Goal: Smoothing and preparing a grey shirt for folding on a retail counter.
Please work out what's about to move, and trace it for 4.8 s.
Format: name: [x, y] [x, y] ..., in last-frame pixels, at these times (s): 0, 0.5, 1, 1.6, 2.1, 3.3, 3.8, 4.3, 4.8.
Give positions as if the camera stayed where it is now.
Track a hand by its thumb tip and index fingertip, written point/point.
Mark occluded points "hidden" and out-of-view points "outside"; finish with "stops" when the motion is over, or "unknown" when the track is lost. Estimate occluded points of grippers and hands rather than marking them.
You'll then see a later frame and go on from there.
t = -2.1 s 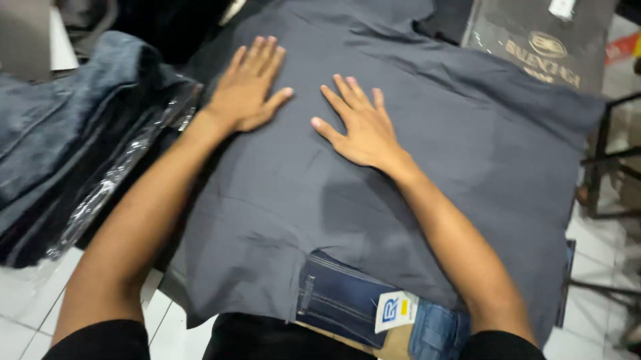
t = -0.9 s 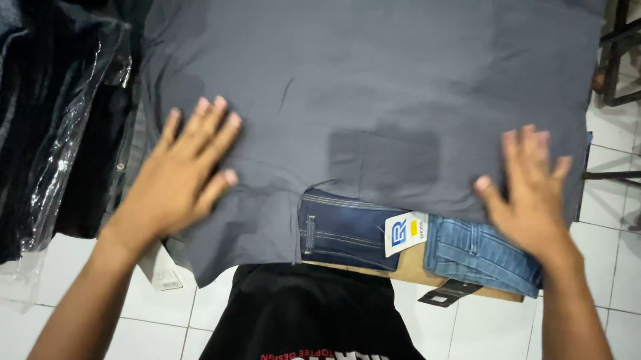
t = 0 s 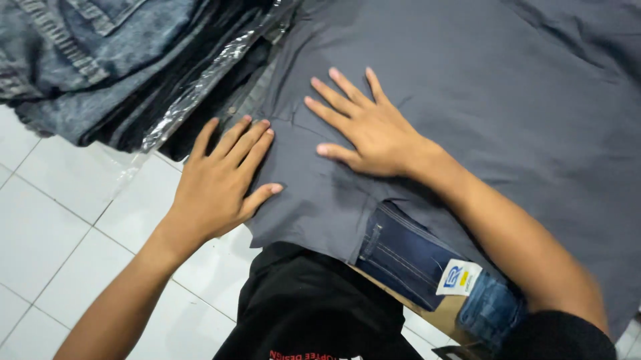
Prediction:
grey T-shirt: [466, 115] [466, 115] [466, 115] [466, 115] [480, 125] [498, 86] [515, 98] [507, 91] [507, 95]
left hand: [283, 185]/[270, 128] [282, 153]/[261, 107] [268, 145]/[253, 102] [273, 238]/[314, 217] [295, 172]/[328, 174] unknown
right hand: [323, 150]/[311, 100] [307, 171]/[287, 130] [302, 198]/[284, 139] [487, 277]/[505, 216] [532, 287]/[543, 275] [632, 222]/[637, 215] [630, 275]/outside outside outside

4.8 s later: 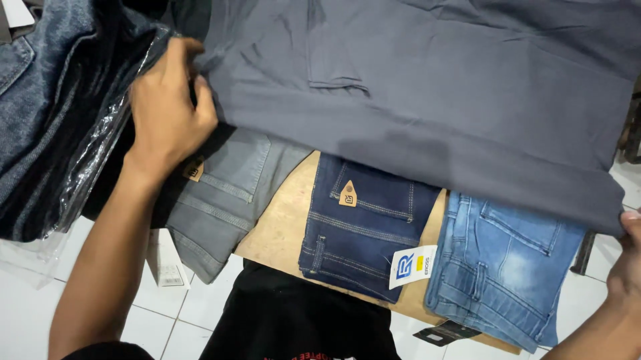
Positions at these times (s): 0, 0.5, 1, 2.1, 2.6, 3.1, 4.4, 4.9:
grey T-shirt: [421, 65] [414, 72] [404, 74] [385, 84] [379, 82] [398, 89] [400, 88] [427, 66]
left hand: [195, 80]/[197, 49] [195, 113]/[188, 91] [179, 108]/[164, 92] [179, 137]/[176, 110] [191, 141]/[200, 118] [184, 146]/[196, 119] outside [376, 57]/[387, 2]
right hand: [626, 219]/[627, 213] [594, 196]/[593, 189] [295, 152]/[304, 135] [263, 170]/[266, 164] [264, 166]/[263, 159] [305, 90]/[319, 72] [343, 85]/[351, 40] [511, 171]/[531, 124]

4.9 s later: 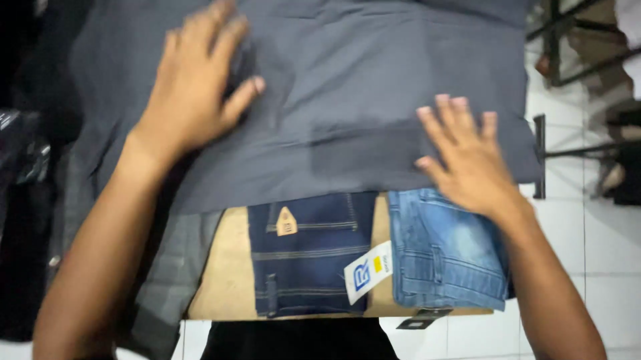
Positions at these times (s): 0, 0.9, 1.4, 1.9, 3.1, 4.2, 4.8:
grey T-shirt: [311, 85] [323, 81] [319, 79] [317, 80] [304, 84] [301, 98] [298, 100]
left hand: [258, 87]/[247, 32] [348, 145]/[347, 129] [351, 128]/[340, 124] [349, 126]/[333, 119] [236, 230]/[259, 178] [95, 239]/[104, 194] [226, 210]/[217, 143]
right hand: [421, 161]/[427, 112] [507, 133]/[519, 126] [520, 120]/[529, 116] [529, 113]/[536, 106] [538, 154]/[541, 173] [522, 188]/[528, 196] [422, 204]/[423, 154]

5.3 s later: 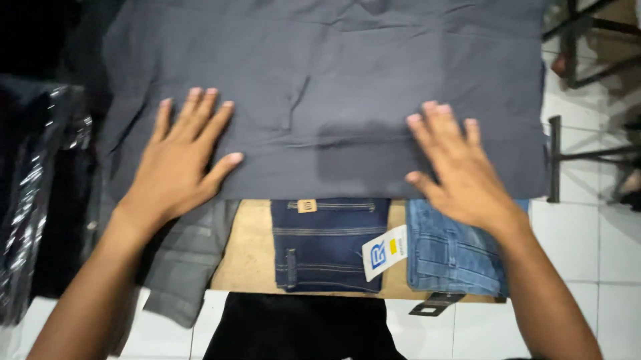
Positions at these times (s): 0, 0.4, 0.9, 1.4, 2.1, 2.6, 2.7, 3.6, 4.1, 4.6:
grey T-shirt: [325, 85] [325, 85] [325, 85] [312, 102] [288, 103] [293, 97] [293, 97] [325, 102] [323, 97] [321, 98]
left hand: [235, 155]/[222, 101] [185, 189]/[136, 134] [145, 223]/[82, 190] [96, 199]/[78, 183] [99, 201]/[76, 183] [169, 158]/[98, 126] [174, 145]/[108, 114] [309, 8]/outside outside outside
right hand: [414, 173]/[422, 117] [360, 138]/[371, 96] [181, 104]/[156, 60] [94, 86]/[84, 82] [78, 105]/[62, 101] [146, 85]/[108, 53] [186, 87]/[150, 50] [469, 29]/[473, 9] [503, 30]/[503, 27] [472, 15]/[474, 9]

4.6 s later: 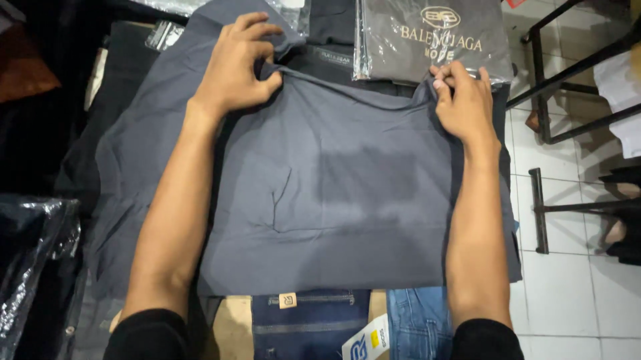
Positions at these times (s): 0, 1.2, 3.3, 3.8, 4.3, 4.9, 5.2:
grey T-shirt: [306, 185] [317, 174] [310, 188] [309, 183] [310, 185] [291, 182] [291, 182]
left hand: [276, 81]/[266, 75] [290, 68]/[277, 60] unknown
right hand: [443, 88]/[443, 83] [510, 53]/[515, 47] [438, 104]/[453, 113] [439, 103]/[452, 113] [441, 103]/[455, 112] [412, 115]/[426, 89] [300, 154]/[300, 109]

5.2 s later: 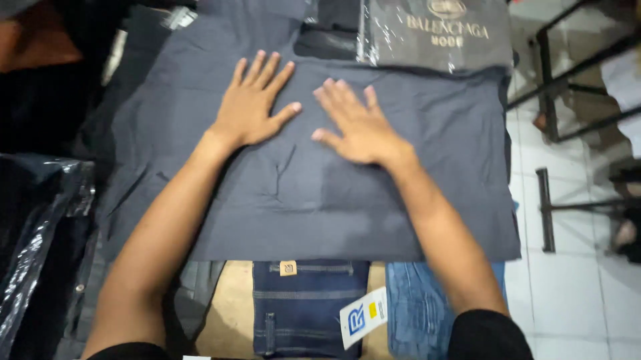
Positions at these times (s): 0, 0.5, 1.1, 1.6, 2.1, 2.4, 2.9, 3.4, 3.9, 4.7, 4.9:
grey T-shirt: [311, 160] [311, 160] [316, 150] [321, 149] [320, 146] [322, 140] [318, 147] stops
plastic-wrapped Balenciaga shirt: [443, 20] [443, 20] [443, 20] [443, 20] [443, 20] [443, 20] [473, 7] [505, 22] [447, 9] [448, 16] [451, 12]
left hand: [297, 108]/[289, 63] [334, 92]/[334, 49] [364, 67]/[362, 60] [357, 70]/[366, 67] [362, 74]/[373, 60] [376, 67]/[371, 51] [382, 100]/[394, 63] [382, 94]/[392, 63] [378, 95]/[385, 60] [385, 90]/[399, 56] [388, 81]/[398, 51]
right hand: [318, 135]/[320, 92] [480, 91]/[506, 71] [482, 82]/[499, 87] [507, 84]/[516, 80] [482, 81]/[492, 75] [471, 77]/[489, 74] [447, 97]/[461, 73] [502, 98]/[553, 44] [382, 46]/[379, 21] [461, 49]/[483, 26] [464, 38]/[485, 19]

